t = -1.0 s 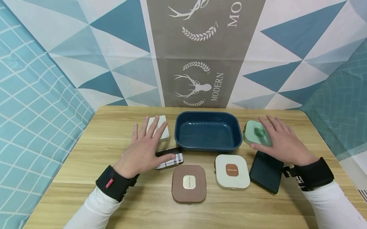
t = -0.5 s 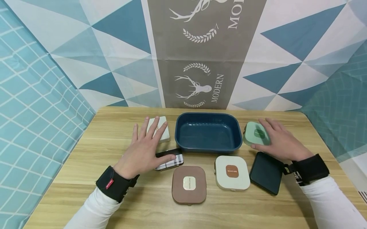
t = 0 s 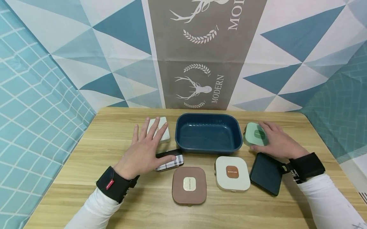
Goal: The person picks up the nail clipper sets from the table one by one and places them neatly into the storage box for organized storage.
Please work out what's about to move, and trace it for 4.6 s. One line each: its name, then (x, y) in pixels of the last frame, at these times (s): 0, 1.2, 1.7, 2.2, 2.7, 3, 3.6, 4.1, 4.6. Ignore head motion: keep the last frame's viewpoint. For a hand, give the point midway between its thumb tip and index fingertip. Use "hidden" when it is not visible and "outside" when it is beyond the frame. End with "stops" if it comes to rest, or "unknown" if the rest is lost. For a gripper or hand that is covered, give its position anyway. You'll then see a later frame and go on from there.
mint green square manicure case: (259, 135) (259, 135) (259, 135) (258, 130) (252, 125) (245, 125) (231, 124) (223, 125) (220, 128)
right hand: (253, 135) (254, 137) (255, 136) (255, 132) (250, 127) (243, 126) (228, 125) (219, 126) (215, 127)

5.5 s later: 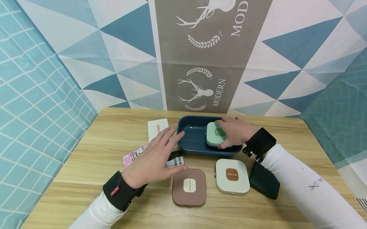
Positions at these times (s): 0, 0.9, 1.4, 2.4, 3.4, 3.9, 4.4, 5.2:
left hand: (182, 150) (186, 158) unknown
right hand: (214, 134) (214, 137) (214, 138) (218, 133) (230, 141) (234, 147) (235, 151) (235, 152)

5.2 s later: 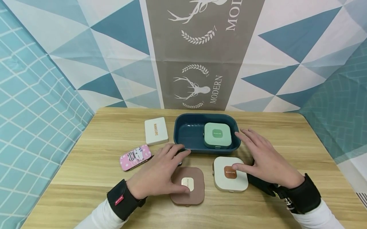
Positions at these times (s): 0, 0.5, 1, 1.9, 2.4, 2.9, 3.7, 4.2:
brown square manicure case: (187, 186) (187, 186) (187, 186) (187, 186) (187, 186) (188, 187) (186, 174) (185, 159)
left hand: (187, 172) (191, 184) (191, 189) (191, 191) (191, 191) (191, 192) (189, 178) (186, 163)

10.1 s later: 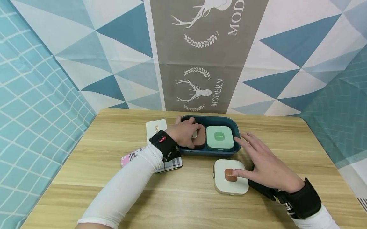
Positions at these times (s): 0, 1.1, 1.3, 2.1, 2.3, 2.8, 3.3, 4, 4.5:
left hand: (196, 138) (196, 134) (196, 132) (192, 139) (190, 143) (184, 150) (178, 156) (176, 159) (176, 160)

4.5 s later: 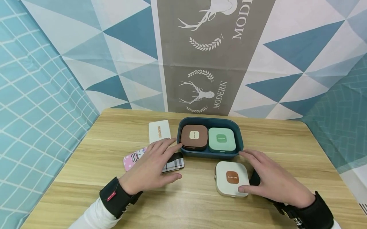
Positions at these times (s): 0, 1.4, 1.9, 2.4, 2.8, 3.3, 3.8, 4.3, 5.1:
cream square manicure case with orange label: (233, 179) (233, 179) (233, 179) (233, 179) (233, 181) (234, 181) (236, 179) (237, 172) (236, 151)
left hand: (179, 161) (185, 173) (186, 175) unknown
right hand: (237, 172) (226, 183) (226, 183) (226, 183) (227, 185) (228, 185) (230, 183) (232, 176) (231, 155)

